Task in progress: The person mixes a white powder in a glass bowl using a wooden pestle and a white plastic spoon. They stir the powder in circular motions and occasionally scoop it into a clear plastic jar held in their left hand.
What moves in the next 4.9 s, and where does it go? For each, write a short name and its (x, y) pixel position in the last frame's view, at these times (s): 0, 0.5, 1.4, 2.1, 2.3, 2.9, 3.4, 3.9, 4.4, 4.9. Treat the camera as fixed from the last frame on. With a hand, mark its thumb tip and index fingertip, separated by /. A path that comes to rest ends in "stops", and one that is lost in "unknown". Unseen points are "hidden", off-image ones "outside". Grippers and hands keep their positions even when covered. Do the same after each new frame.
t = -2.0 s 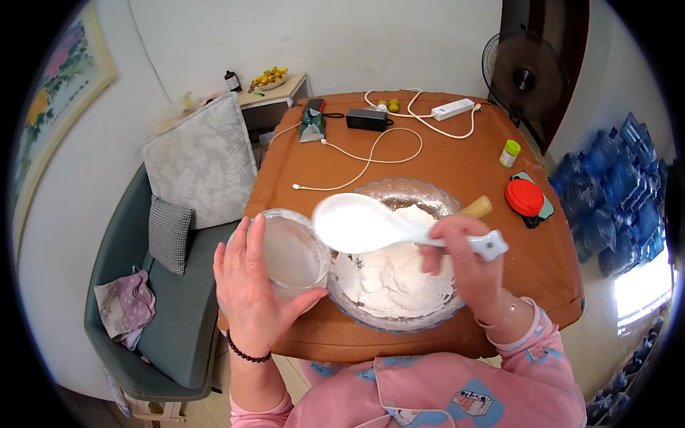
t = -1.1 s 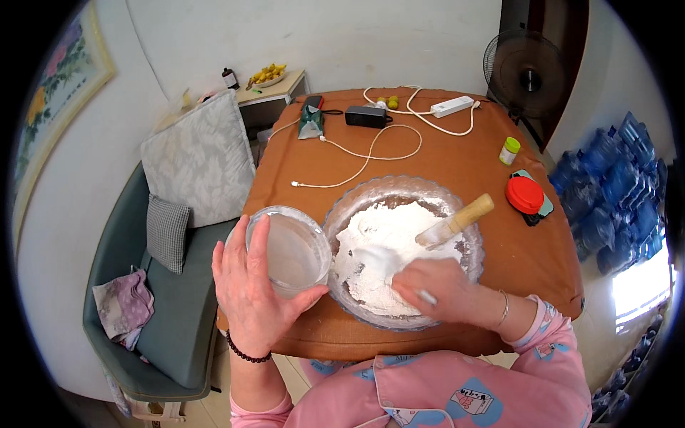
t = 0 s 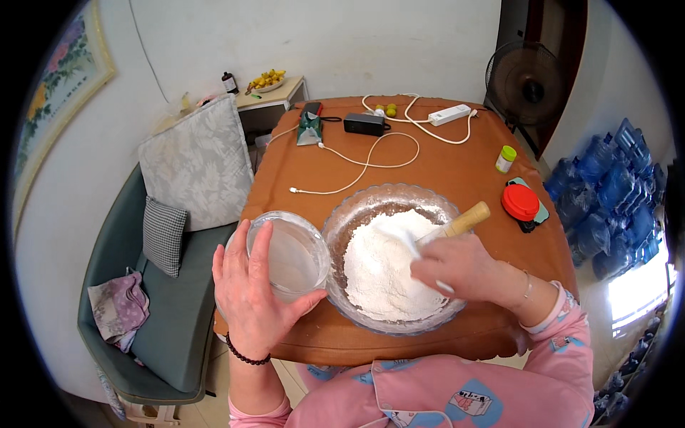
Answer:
white plastic spoon: (409, 245) (364, 272) (369, 288) (414, 293) (427, 254) (443, 248) (329, 257) (428, 253) (429, 267) (388, 231)
right hand: (427, 280)/(425, 277) (391, 308)/(389, 303) (406, 324)/(400, 319) (442, 328)/(436, 322) (446, 275)/(444, 271) (471, 242)/(461, 249) (373, 302)/(366, 292) (448, 275)/(448, 272) (453, 269)/(448, 273) (438, 250)/(426, 247)

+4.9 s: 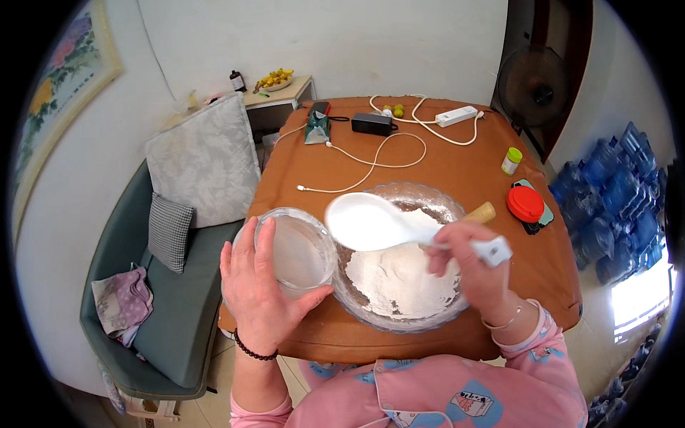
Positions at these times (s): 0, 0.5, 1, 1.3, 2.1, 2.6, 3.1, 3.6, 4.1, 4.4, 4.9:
white plastic spoon: (398, 228) (421, 242) (415, 275) (421, 272) (370, 240) (412, 223) (405, 230) (412, 293) (384, 277) (430, 306) (430, 313)
right hand: (447, 247)/(435, 244) (444, 271)/(443, 267) (434, 295)/(432, 291) (440, 284)/(439, 282) (415, 262)/(403, 256) (430, 258)/(428, 251) (408, 259)/(413, 255) (452, 319)/(445, 315) (421, 310)/(417, 305) (467, 335)/(468, 328) (473, 338)/(473, 330)

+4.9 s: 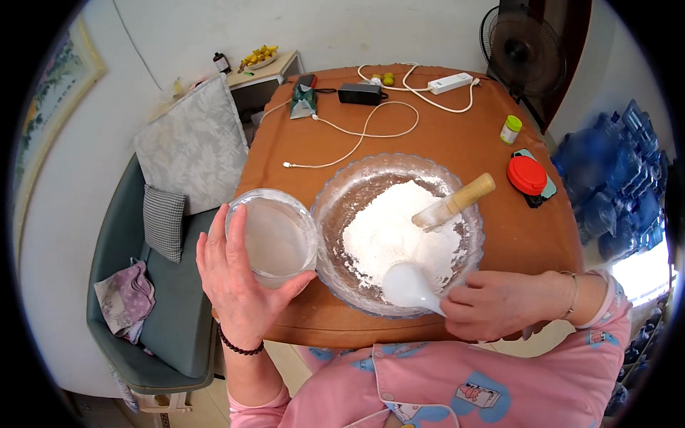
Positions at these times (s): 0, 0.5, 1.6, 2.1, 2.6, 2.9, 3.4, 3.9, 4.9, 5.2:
white plastic spoon: (424, 295) (439, 297) (426, 210) (344, 229) (446, 248) (433, 252) (407, 213) (398, 214) (449, 219) (354, 227)
right hand: (470, 323)/(470, 315) (482, 329)/(469, 323) (473, 213)/(458, 215) (396, 284)/(382, 280) (462, 270)/(461, 264) (453, 255)/(449, 257) (471, 217)/(454, 222) (445, 254)/(433, 243) (500, 220)/(480, 221) (415, 256)/(395, 245)

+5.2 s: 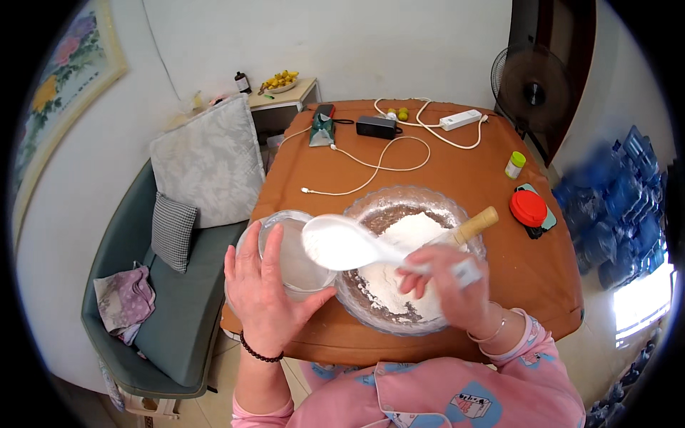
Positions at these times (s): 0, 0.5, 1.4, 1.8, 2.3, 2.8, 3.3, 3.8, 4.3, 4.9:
white plastic spoon: (377, 249) (433, 248) (444, 238) (343, 263) (443, 293) (432, 283) (381, 256) (447, 272) (437, 288) (389, 252)
right hand: (429, 276)/(412, 266) (470, 279)/(464, 274) (496, 247)/(480, 250) (392, 322)/(381, 315) (466, 292)/(464, 292) (459, 281)/(455, 281) (422, 299)/(418, 295) (469, 283)/(468, 281) (460, 284)/(457, 285) (428, 292)/(424, 283)

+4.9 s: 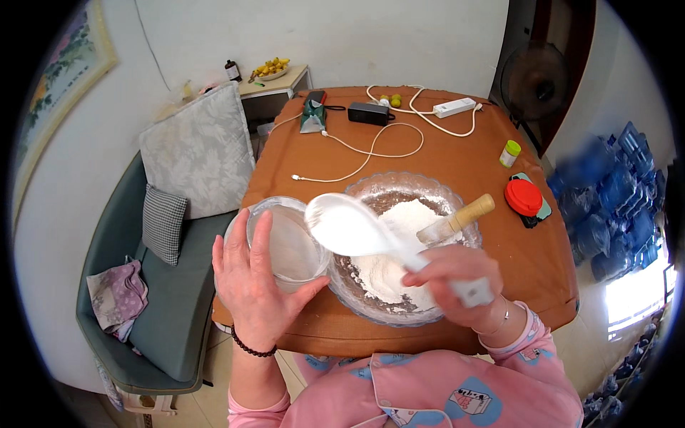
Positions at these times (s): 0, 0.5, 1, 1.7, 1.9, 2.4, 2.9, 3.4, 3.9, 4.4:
white plastic spoon: (383, 240) (427, 276) (418, 274) (419, 273) (410, 279) (427, 273) (421, 269) (417, 270) (409, 269) (421, 263)
right hand: (424, 282)/(421, 273) (452, 277)/(451, 278) (444, 267)/(440, 274) (442, 272)/(441, 276) (427, 291)/(427, 289) (451, 268)/(448, 274) (442, 268)/(438, 273) (440, 266)/(435, 272) (432, 265)/(427, 269) (449, 248)/(442, 258)

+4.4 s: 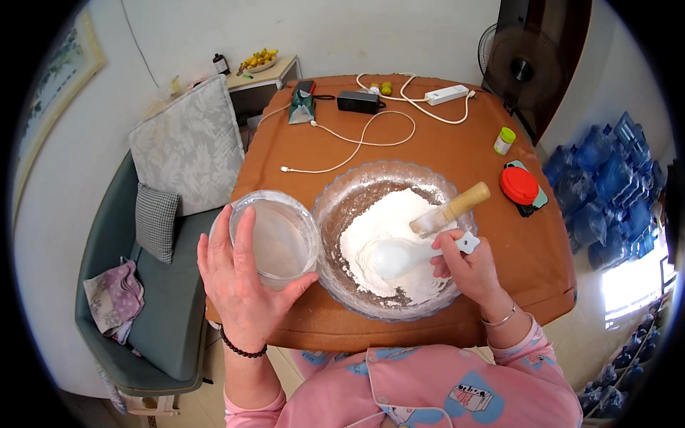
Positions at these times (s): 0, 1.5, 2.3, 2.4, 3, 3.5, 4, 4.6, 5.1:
white plastic spoon: (413, 255) (417, 253) (429, 245) (419, 250) (429, 216) (372, 230) (419, 264) (427, 222) (413, 217)
right hand: (443, 239)/(435, 250) (440, 249)/(437, 252) (451, 250)/(448, 254) (442, 258)/(441, 258) (492, 206)/(474, 213) (411, 280)/(410, 277) (443, 280)/(441, 281) (487, 220)/(469, 225) (434, 271)/(437, 263)

